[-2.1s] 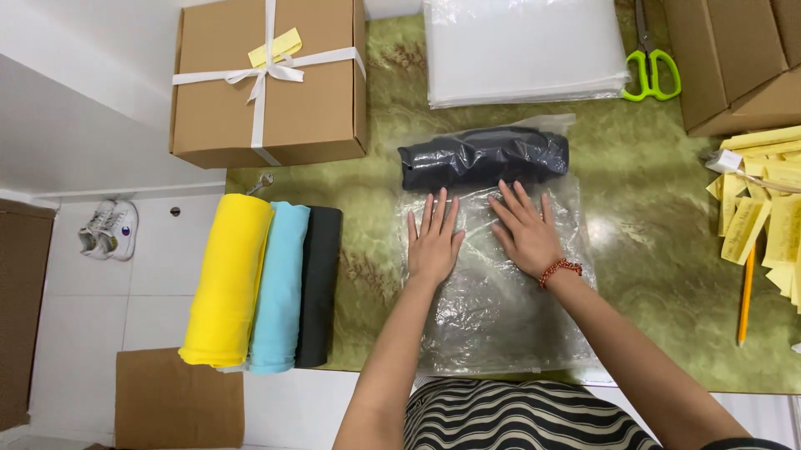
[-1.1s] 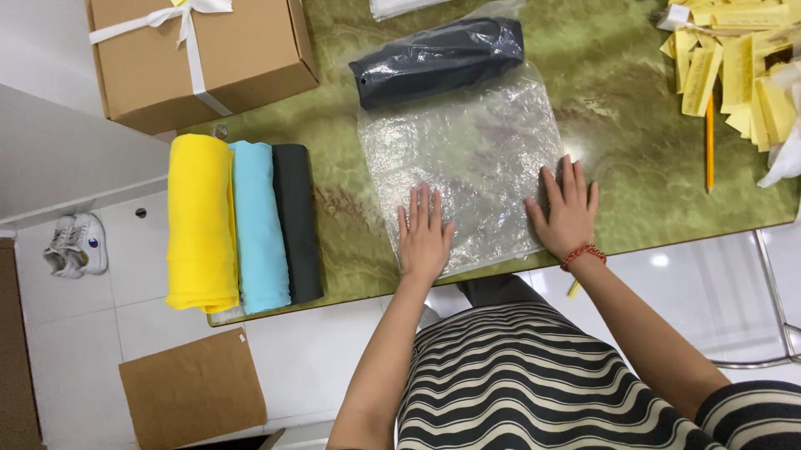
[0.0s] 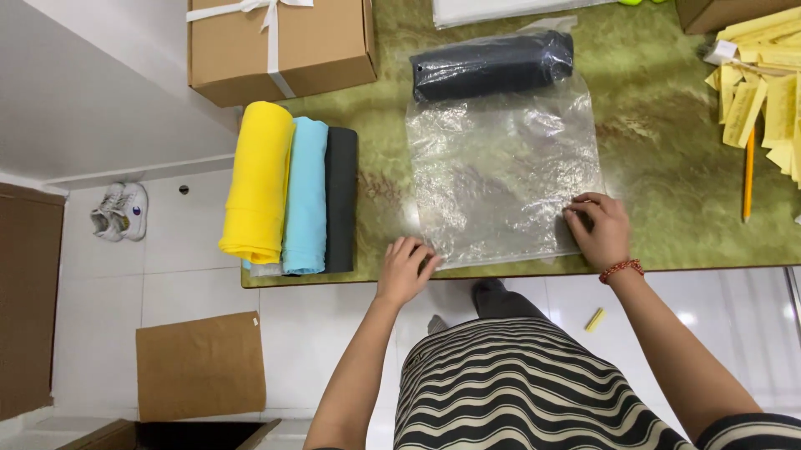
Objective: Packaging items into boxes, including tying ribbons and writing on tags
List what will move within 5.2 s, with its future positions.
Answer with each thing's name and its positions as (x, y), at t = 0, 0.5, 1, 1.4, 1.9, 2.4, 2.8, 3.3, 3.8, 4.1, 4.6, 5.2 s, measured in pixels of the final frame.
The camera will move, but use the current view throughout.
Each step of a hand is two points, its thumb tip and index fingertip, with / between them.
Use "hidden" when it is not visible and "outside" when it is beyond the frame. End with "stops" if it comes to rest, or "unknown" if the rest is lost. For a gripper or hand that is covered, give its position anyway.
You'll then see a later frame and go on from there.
clear plastic bag with dark rolled garment: (501, 140) (505, 150) (504, 97) (501, 21) (514, 87) (507, 134) (509, 134) (509, 135) (509, 134) (508, 136) (523, 174) (543, 178)
left hand: (437, 256)/(430, 255) (414, 170)/(411, 168) (405, 104)/(409, 108) outside (415, 130)/(420, 136) (426, 194)/(418, 198) (421, 192)/(412, 191) (421, 192)/(416, 191) (424, 193)/(419, 194) (424, 190)/(418, 196) (435, 220)/(424, 224) outside
right hand: (567, 212)/(568, 205) (587, 140)/(595, 134) (615, 75)/(608, 89) outside (631, 110)/(633, 114) (591, 175)/(603, 165) (710, 103)/(718, 81) (793, 28)/outside (592, 163)/(604, 155) (602, 167)/(602, 178) (612, 209)/(615, 216) outside

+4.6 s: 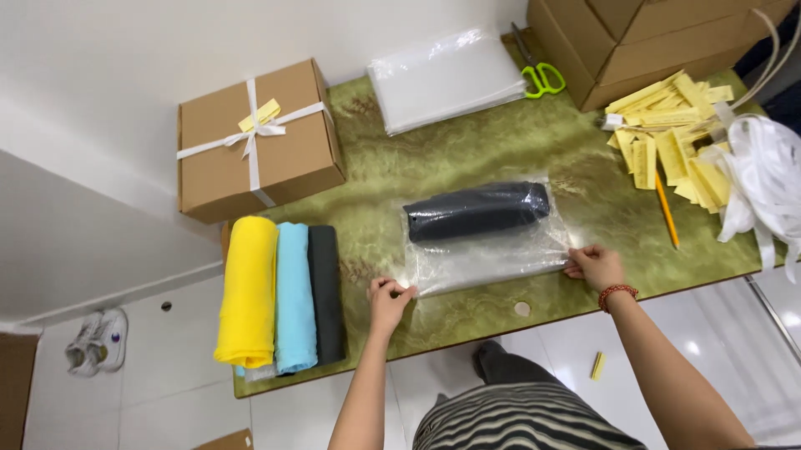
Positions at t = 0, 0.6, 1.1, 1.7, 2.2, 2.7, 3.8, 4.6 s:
plain brown cardboard box: hidden hidden hidden hidden hidden outside (478, 104) (448, 68)
left hand: (415, 287)/(405, 292) (542, 46)/(529, 8) outside unknown
right hand: (565, 249)/(571, 255) (734, 32)/(742, 9) outside outside outside outside (615, 112)/(581, 119) (550, 132)/(559, 132)

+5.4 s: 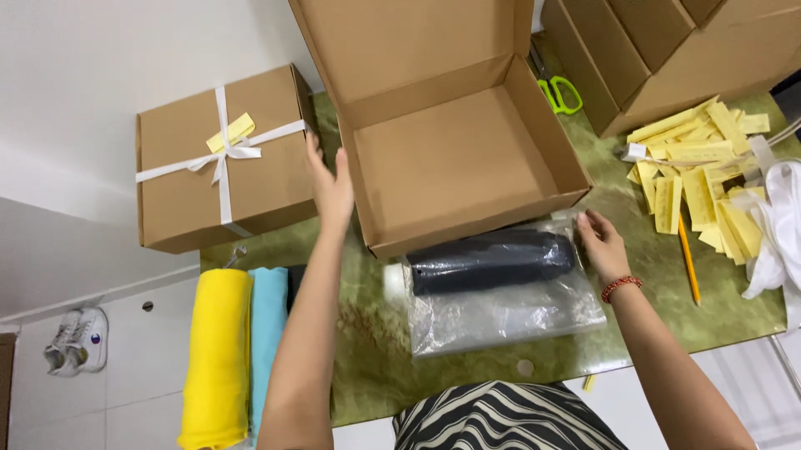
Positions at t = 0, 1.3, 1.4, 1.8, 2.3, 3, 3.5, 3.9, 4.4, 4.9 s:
clear plastic bag with dark rolled garment: (501, 283) (514, 224) (488, 187) (459, 170) (458, 174) (458, 174) hidden hidden hidden hidden
plain brown cardboard box: (451, 144) (451, 144) (451, 144) (451, 144) (429, 89) (444, 106) (481, 166) (470, 193) (468, 177) (462, 168)
left hand: (341, 153)/(311, 137) (431, 223)/(405, 198) (412, 184)/(385, 168) (397, 155)/(384, 157) (386, 184)/(381, 165) (364, 229)/(352, 211) (354, 240)/(352, 222) (357, 231)/(354, 221) (375, 226)/(359, 224) (376, 204)/(356, 202)
right hand: (575, 214)/(586, 212) (597, 176)/(589, 172) (571, 136)/(566, 134) (507, 117)/(512, 117) (537, 3)/outside (551, 58)/(554, 46) (605, 184)/(610, 182) (592, 235)/(601, 193) (597, 231)/(587, 206) (557, 170)/(565, 174)

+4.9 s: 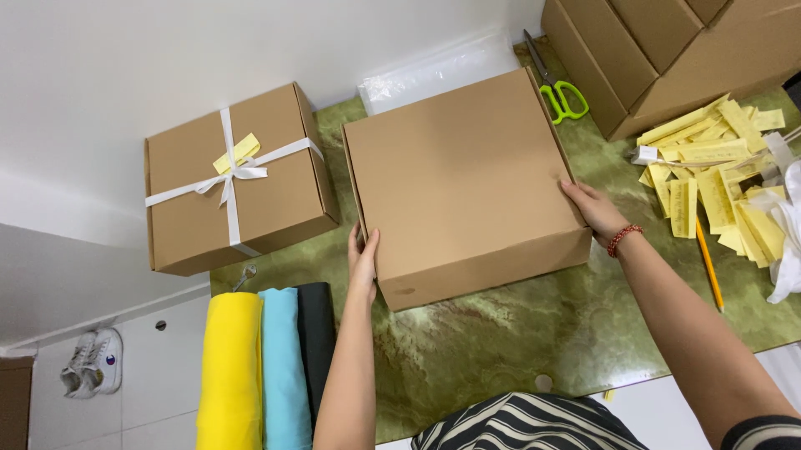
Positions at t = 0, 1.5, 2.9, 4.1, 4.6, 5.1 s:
plain brown cardboard box: (466, 185) (525, 198) (523, 169) (538, 211) (504, 221) (495, 223)
left hand: (381, 223)/(360, 220) (299, 207)/(334, 165) (308, 166)/(310, 147) (363, 266)/(342, 227) (406, 288)/(382, 275) (420, 305)/(390, 293)
right hand: (563, 179)/(571, 182) (733, 99)/(659, 143) (769, 81)/(780, 119) (722, 233)/(740, 199) (623, 250)/(624, 246) (604, 270)/(611, 260)

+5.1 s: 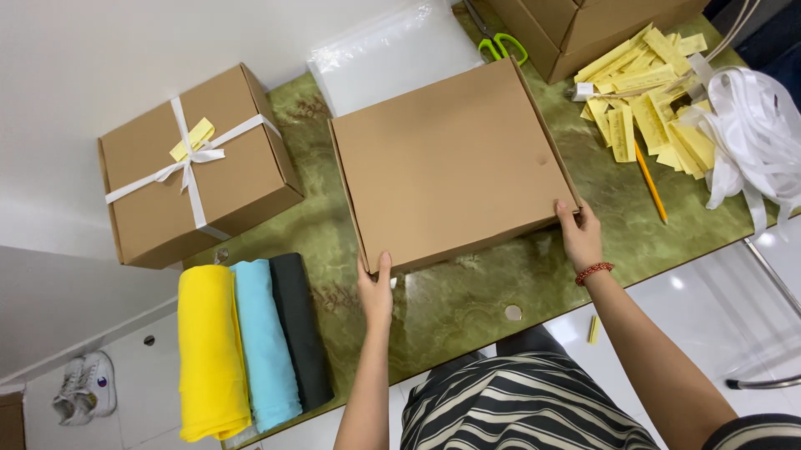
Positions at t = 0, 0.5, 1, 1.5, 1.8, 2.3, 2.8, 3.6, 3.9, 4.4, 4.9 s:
plain brown cardboard box: (451, 166) (442, 167) (462, 185) stops
length of white ribbon: hidden hidden hidden hidden hidden hidden (784, 97) (683, 226) (586, 372) outside outside
left hand: (388, 250)/(360, 249) (421, 231)/(411, 209) (757, 198)/(758, 191) (793, 201)/(787, 198) (776, 128)/(767, 131) (714, 95)/(705, 96) (762, 70)/(768, 56) (770, 214)/(770, 199) (551, 389)/(551, 374) outside outside
right hand: (558, 197)/(564, 189) (560, 200)/(565, 193) (760, 220)/(742, 228) outside outside outside outside (665, 249)/(664, 241) (640, 339)/(637, 328) outside (556, 353)/(556, 361)

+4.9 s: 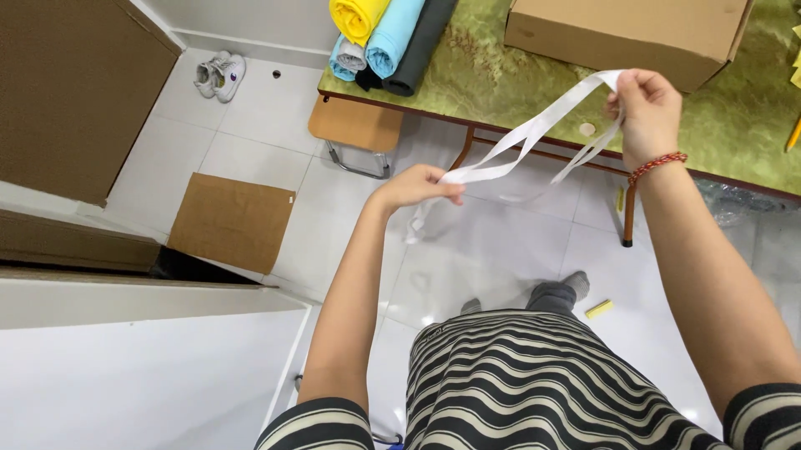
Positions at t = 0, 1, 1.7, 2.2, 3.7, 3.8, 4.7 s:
length of white ribbon: (538, 129) (474, 124) (445, 130) (487, 158) (519, 127) (520, 128) (500, 86)
left hand: (463, 188)/(461, 201) (468, 91)/(461, 60) (382, 61)/(366, 28) (423, 138)/(404, 144) (525, 111)/(518, 124) (523, 112)/(517, 122) (364, 88)/(363, 105)
right hand: (620, 76)/(615, 80) (520, 156)/(514, 157) (522, 211)/(529, 219) (546, 142)/(544, 138) (521, 117)/(542, 99) (523, 116)/(545, 110) unknown

